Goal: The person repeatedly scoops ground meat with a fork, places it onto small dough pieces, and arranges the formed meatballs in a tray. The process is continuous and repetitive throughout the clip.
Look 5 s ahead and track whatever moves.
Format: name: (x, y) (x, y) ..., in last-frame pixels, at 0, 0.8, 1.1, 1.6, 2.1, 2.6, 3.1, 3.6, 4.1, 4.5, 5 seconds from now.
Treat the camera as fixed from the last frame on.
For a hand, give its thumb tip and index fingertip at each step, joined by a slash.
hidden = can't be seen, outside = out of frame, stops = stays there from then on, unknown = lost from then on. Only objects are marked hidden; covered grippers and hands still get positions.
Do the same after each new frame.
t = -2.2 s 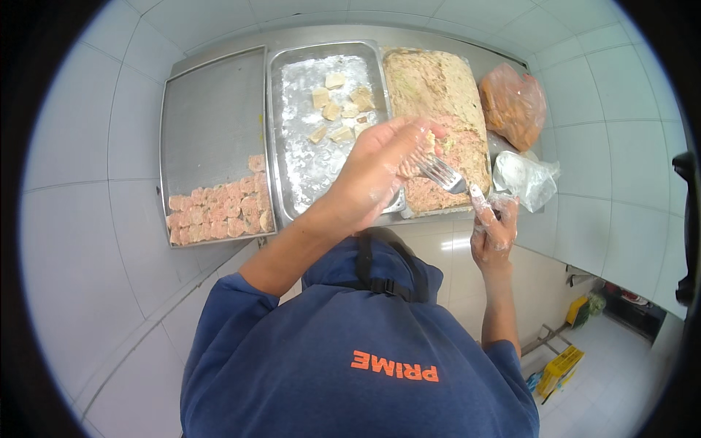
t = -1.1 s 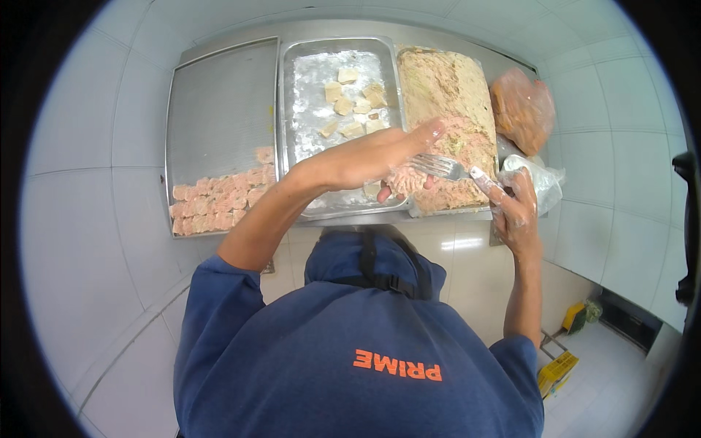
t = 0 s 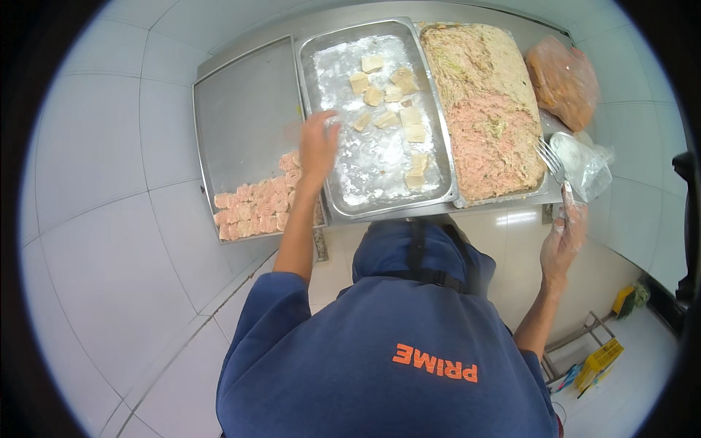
metal fork: (555, 168) (546, 138) (541, 139) (532, 164) (510, 188) (514, 197) (510, 189) (516, 172) (505, 172) (531, 163) (560, 165)
small dough piece: (386, 119) (398, 118) (400, 123) (479, 145) (500, 159) (482, 169) (485, 194) (471, 166) (393, 125) (269, 158) (279, 167)
left hand: (337, 126)/(332, 118) (390, 129)/(388, 117) (393, 129)/(387, 119) (455, 122)/(473, 118) (481, 137)/(503, 125) (474, 127)/(500, 139) (509, 136)/(502, 186) (461, 106)/(500, 138) (383, 107)/(382, 85) (273, 154)/(262, 143) (348, 126)/(343, 114)
right hand: (563, 217)/(564, 187) (549, 151)/(547, 140) (544, 155)/(542, 146) (539, 214)/(538, 182) (522, 236)/(524, 203) (527, 236)/(525, 211) (553, 221)/(541, 200) (541, 215)/(534, 188) (527, 223)/(521, 191) (537, 219)/(540, 185) (557, 218)/(563, 185)

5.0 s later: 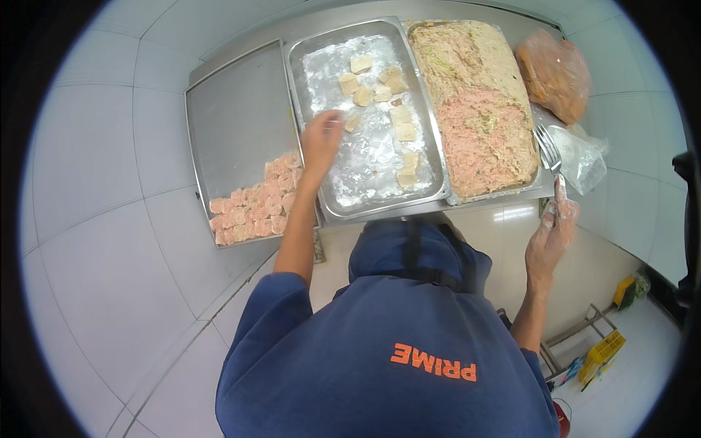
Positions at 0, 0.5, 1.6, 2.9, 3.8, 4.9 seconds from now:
metal fork: (552, 158) (541, 134) (523, 172) (513, 191) (508, 167) (506, 187)
small dough piece: (401, 114) (403, 110) (512, 143) (479, 206) (456, 150) (463, 185)
left hand: (339, 127)/(333, 116) (409, 112)/(397, 104) (477, 114)/(513, 114) (500, 153)/(504, 190) (460, 132)/(457, 114) (478, 132)/(490, 170)
right hand: (551, 211)/(556, 178) (547, 160)/(548, 140) (529, 215)/(529, 184) (547, 219)/(536, 199) (527, 217)/(522, 186) (543, 216)/(530, 196)

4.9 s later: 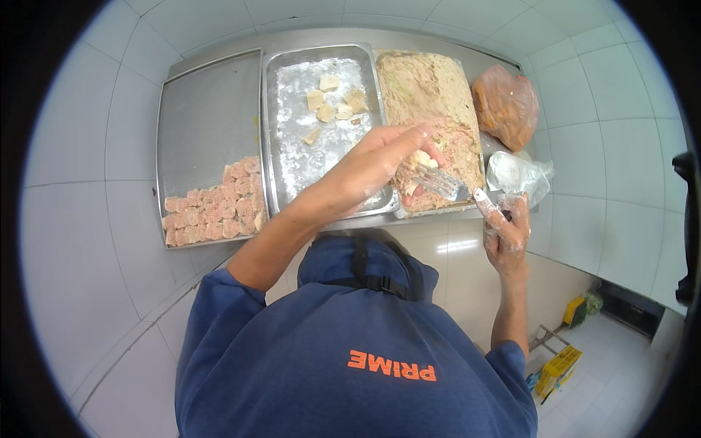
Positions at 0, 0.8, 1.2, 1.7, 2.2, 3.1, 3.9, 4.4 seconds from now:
metal fork: (453, 189) (440, 173) (458, 167) (472, 163) (488, 151) (470, 135) (452, 182) (452, 192)
small dough piece: (417, 170) (309, 133) (215, 174) stops
small dough piece: (344, 112) (344, 112) (344, 112) (344, 112) (349, 111) (370, 127) (443, 152) (420, 172)
left hand: (431, 130)/(440, 165) (305, 127)/(310, 118) (214, 174)/(207, 166) (308, 125)/(307, 116) (349, 117)/(343, 105) (368, 125)/(375, 119) (423, 132)/(452, 124) (424, 136)/(442, 166)
right hand: (488, 215)/(475, 195) (469, 208)/(458, 184) (476, 209)/(471, 182) (485, 205)/(484, 177) (495, 182)/(497, 163) (484, 173)/(478, 153) (466, 227)/(464, 196) (481, 226)/(471, 203)

